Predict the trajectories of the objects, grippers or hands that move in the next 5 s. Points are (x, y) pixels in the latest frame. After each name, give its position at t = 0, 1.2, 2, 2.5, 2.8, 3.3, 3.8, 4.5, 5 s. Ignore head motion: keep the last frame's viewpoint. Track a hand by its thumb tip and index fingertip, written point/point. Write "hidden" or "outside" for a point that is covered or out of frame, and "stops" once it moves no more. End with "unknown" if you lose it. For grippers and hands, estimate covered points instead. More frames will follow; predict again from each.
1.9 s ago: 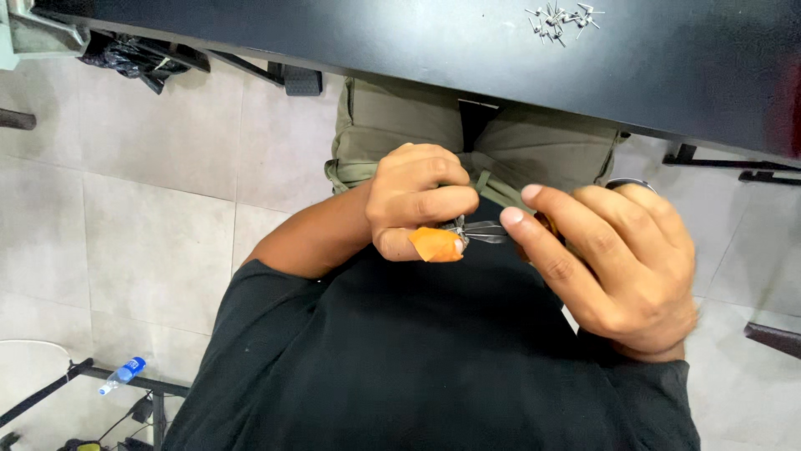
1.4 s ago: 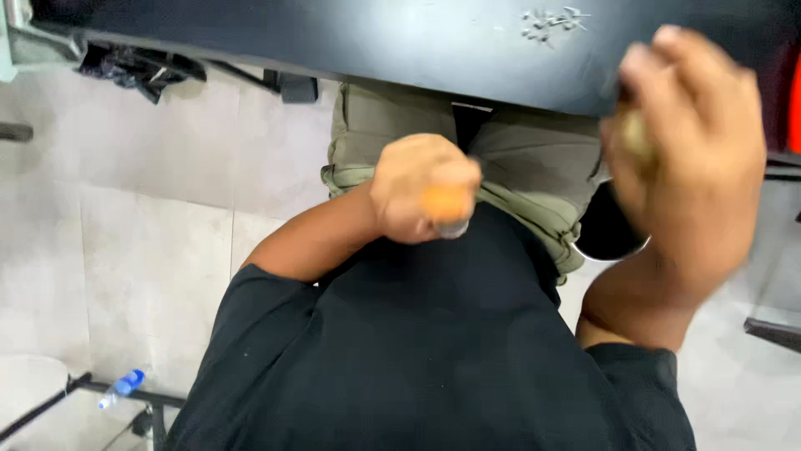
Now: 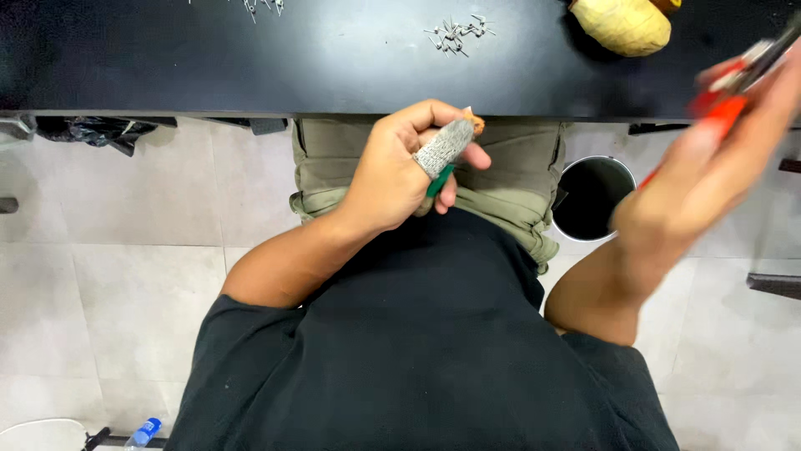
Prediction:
scraping knife with pale yellow wrapped handle: (618, 24) (618, 24) (618, 24) (596, 5) outside outside outside outside outside
red-handled snips: (728, 103) (483, 191) (760, 25) outside stops
green-handled pin holder: (439, 180) (453, 172) (252, 48) outside (198, 34) (349, 131) (396, 146) (405, 155) (420, 150)
left hand: (466, 131)/(474, 135) (469, 105)/(465, 118) (410, 81)/(396, 77) outside (234, 11)/outside (391, 133)/(387, 93) (403, 155)/(435, 106) (418, 160)/(438, 122) (431, 143)/(452, 113)
right hand: (707, 126)/(772, 68) (466, 215)/(503, 143) (739, 37)/(785, 4) (575, 31)/outside (560, 3)/outside (513, 20)/outside outside (497, 16)/outside (498, 15)/outside

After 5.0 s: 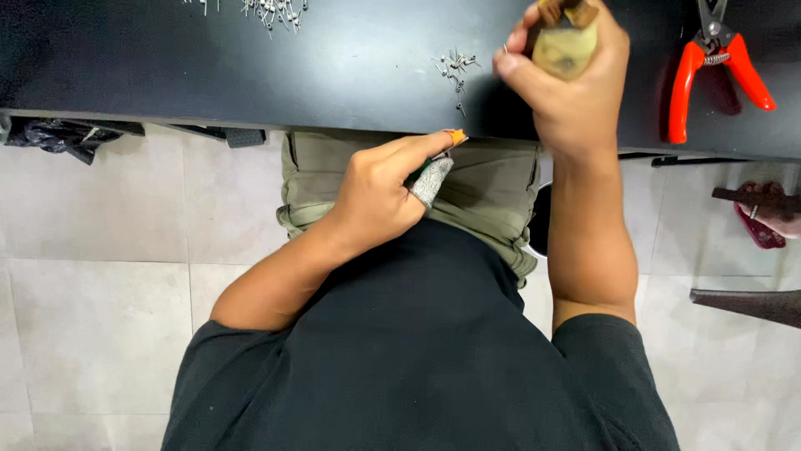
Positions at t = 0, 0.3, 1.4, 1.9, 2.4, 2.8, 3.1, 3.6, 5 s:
scraping knife with pale yellow wrapped handle: (564, 41) (548, 151) (466, 204) (464, 205) (462, 210) (461, 210) (458, 210) (453, 212) (499, 79)
green-handled pin holder: (422, 168) (416, 168) (395, 170) hidden hidden hidden (383, 165) (382, 167) (303, 112)
left hand: (431, 162)/(454, 136) (441, 172)/(469, 162) (435, 165)/(443, 147) (407, 158)/(433, 137) (420, 162)/(431, 150) (425, 165)/(438, 145) (420, 158)/(430, 138) (410, 163)/(426, 139) (318, 79)/(336, 44)
right hand: (496, 52)/(535, 26) (488, 160)/(516, 134) (441, 211)/(454, 165) (444, 210)/(454, 167) (443, 213)/(449, 171) (440, 213)/(448, 170) (441, 220)/(447, 175) (438, 222)/(444, 176) (473, 76)/(482, 62)

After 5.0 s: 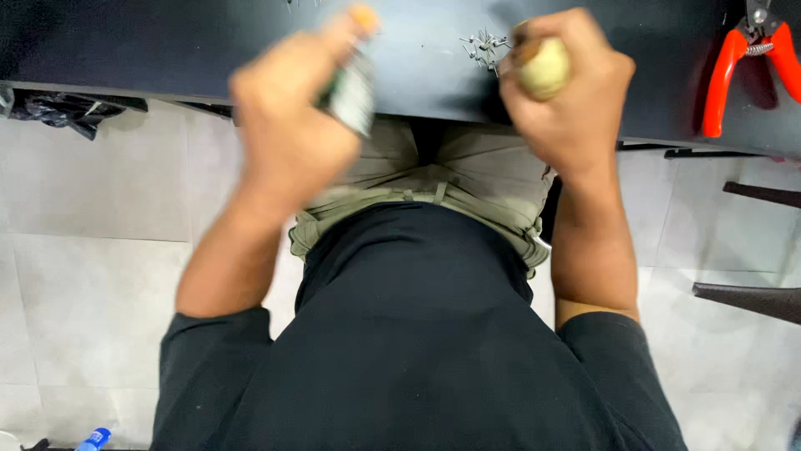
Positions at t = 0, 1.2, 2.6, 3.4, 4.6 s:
scraping knife with pale yellow wrapped handle: (539, 64) (490, 184) (498, 193) (494, 192) (485, 197)
green-handled pin holder: (329, 94) (415, 146) hidden (417, 155) (403, 177)
small metal pin: hidden (463, 119) (477, 127) (466, 130) (441, 147)
left hand: (346, 58)/(368, 21) (453, 137)/(462, 115) (462, 137)/(473, 125) (449, 144)/(465, 119) (437, 170)/(433, 142)
right hand: (507, 60)/(519, 44) (461, 194)/(479, 144) (478, 194)/(491, 152) (468, 201)/(477, 154) (467, 204)/(468, 161)

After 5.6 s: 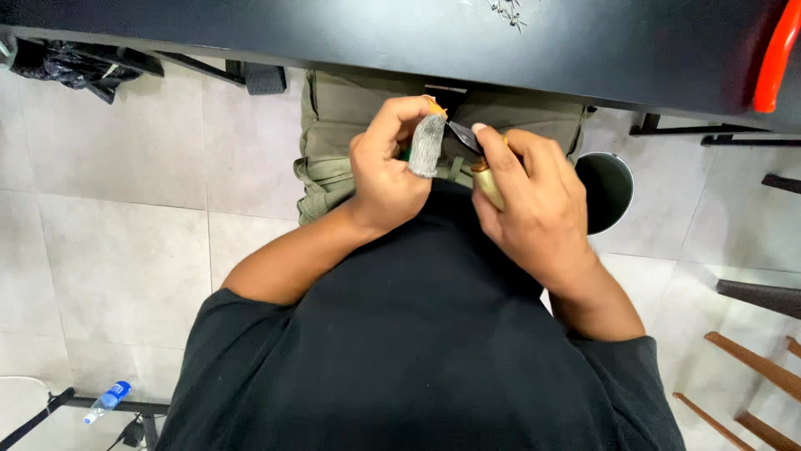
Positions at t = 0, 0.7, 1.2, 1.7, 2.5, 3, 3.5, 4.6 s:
scraping knife with pale yellow wrapped handle: (486, 177) (505, 223) (503, 229) (495, 228) (488, 226) (496, 214) outside (600, 102)
green-handled pin holder: (407, 150) hidden hidden hidden hidden hidden outside (475, 140)
small metal pin: (447, 120) hidden hidden hidden hidden (431, 221) hidden hidden
left hand: (436, 119)/(441, 110) (422, 231)/(420, 232) (421, 224)/(412, 230) (417, 235)/(412, 228) (399, 227)/(401, 220) (411, 220)/(398, 222) outside (492, 122)/(534, 103)
right hand: (487, 167)/(479, 129) (491, 210)/(477, 207) (489, 216)/(473, 211) (484, 225)/(477, 213) (484, 223)/(479, 205) (493, 199)/(495, 187) (570, 16)/outside (530, 113)/(565, 82)

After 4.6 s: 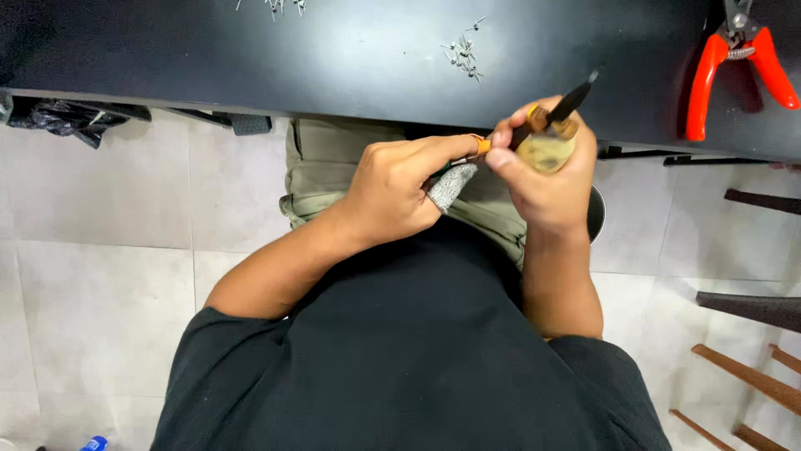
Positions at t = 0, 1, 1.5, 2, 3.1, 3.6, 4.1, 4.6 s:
scraping knife with pale yellow wrapped handle: (548, 138) (468, 195) (468, 194) (463, 195) (465, 199) stops
green-handled pin holder: (438, 175) (392, 160) (383, 160) hidden hidden (388, 172) (394, 183) (400, 194)
small metal pin: hidden (443, 134) (434, 134) (433, 134) (433, 142) (434, 146) (431, 145) (423, 157)
left hand: (453, 159)/(486, 142) (430, 154)/(444, 132) (420, 147)/(434, 131) (403, 145)/(427, 132) (422, 161)/(435, 132) (423, 159)/(431, 131) (395, 158)/(427, 149) (420, 149)/(424, 156)
right hand: (489, 149)/(517, 121) (442, 199)/(455, 152) (445, 197)/(453, 153) (443, 200)/(448, 155) (443, 205)/(448, 159) (442, 207)/(447, 159) (447, 206)/(450, 158) (449, 211)/(450, 167)

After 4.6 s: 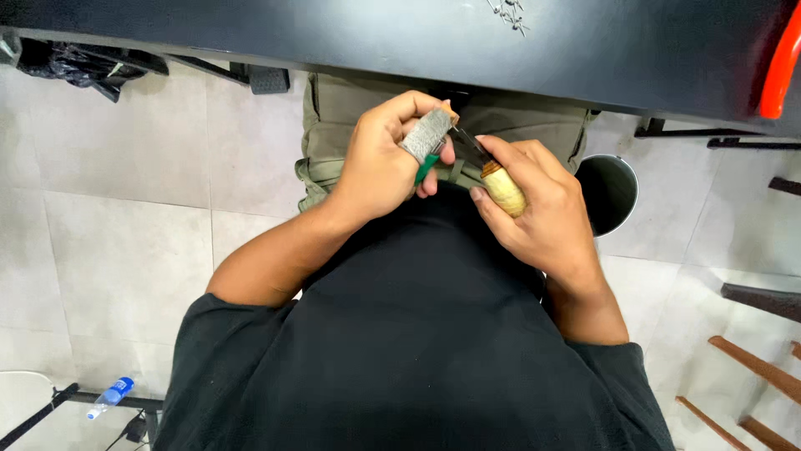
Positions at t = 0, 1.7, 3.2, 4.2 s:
scraping knife with pale yellow wrapped handle: (497, 179) (656, 59) (556, 142) (506, 172)
green-handled pin holder: (425, 167) (321, 68) (436, 142) hidden
small metal pin: hidden hidden (501, 122) (484, 95)
left hand: (451, 117)/(454, 125) (344, 51)/(323, 18) (478, 138)/(502, 110) (440, 110)/(475, 94)
right hand: (477, 188)/(482, 139) (581, 62)/outside (498, 156)/(561, 84) (484, 172)/(497, 123)

